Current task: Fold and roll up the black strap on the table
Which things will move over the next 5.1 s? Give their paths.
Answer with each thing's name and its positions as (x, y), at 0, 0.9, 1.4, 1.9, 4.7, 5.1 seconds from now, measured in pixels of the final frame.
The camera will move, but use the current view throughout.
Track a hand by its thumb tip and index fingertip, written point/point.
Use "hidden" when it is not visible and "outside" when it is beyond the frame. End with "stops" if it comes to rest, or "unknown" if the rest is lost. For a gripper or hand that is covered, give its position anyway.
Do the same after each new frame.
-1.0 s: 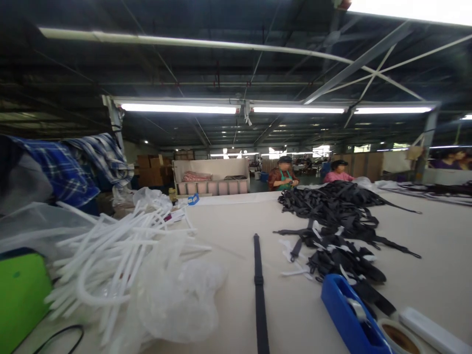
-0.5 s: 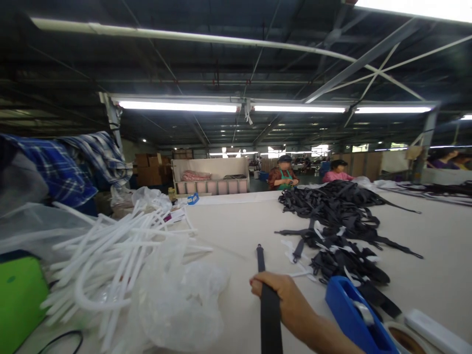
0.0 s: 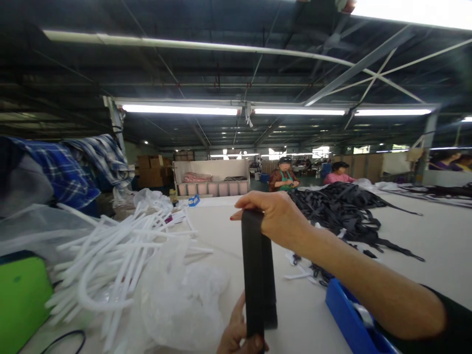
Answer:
black strap with clips: (257, 275) (269, 230) (269, 227) (270, 225) outside (258, 350)
right hand: (234, 218)/(235, 213) (266, 123)/(265, 142) (256, 122)/(270, 136) (252, 126)/(260, 144) outside (244, 308)/(239, 312)

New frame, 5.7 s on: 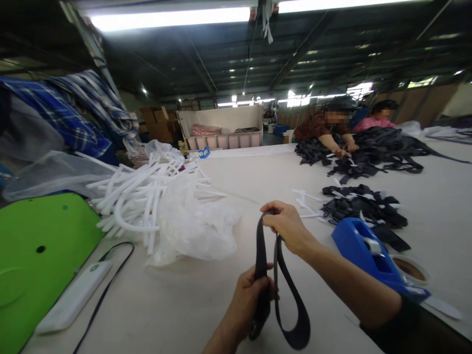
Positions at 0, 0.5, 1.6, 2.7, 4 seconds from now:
black strap with clips: (277, 280) (270, 277) (260, 291) (247, 295) (265, 300)
left hand: (270, 278)/(272, 267) (256, 280)/(263, 275) (237, 297)/(246, 294) (229, 305)/(240, 304) (257, 302)/(262, 294)
right hand: (265, 221)/(262, 212) (277, 225)/(275, 220) (294, 305)/(276, 300) (275, 282)/(256, 263) (269, 283)/(265, 288)

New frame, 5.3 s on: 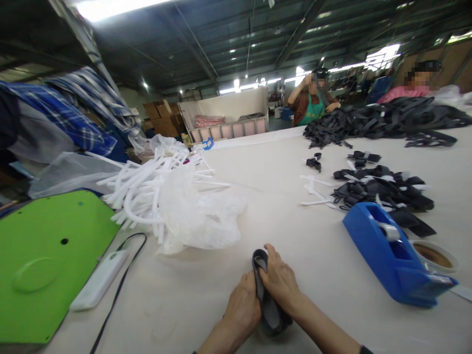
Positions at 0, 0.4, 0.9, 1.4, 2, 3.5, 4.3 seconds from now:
black strap with clips: (267, 293) (262, 292) (258, 289) (260, 288) (258, 294) (255, 293) (253, 294)
left hand: (254, 298)/(261, 275) (246, 294)/(250, 263) (248, 287)/(256, 264) (242, 299)/(254, 265) (235, 311)/(244, 282) (232, 299)/(245, 289) (239, 297)/(250, 284)
right hand: (266, 268)/(265, 249) (266, 264)/(261, 265) (266, 290)/(256, 295) (261, 298)/(259, 309) (257, 298)/(254, 304) (283, 298)/(263, 286) (274, 289)/(255, 281)

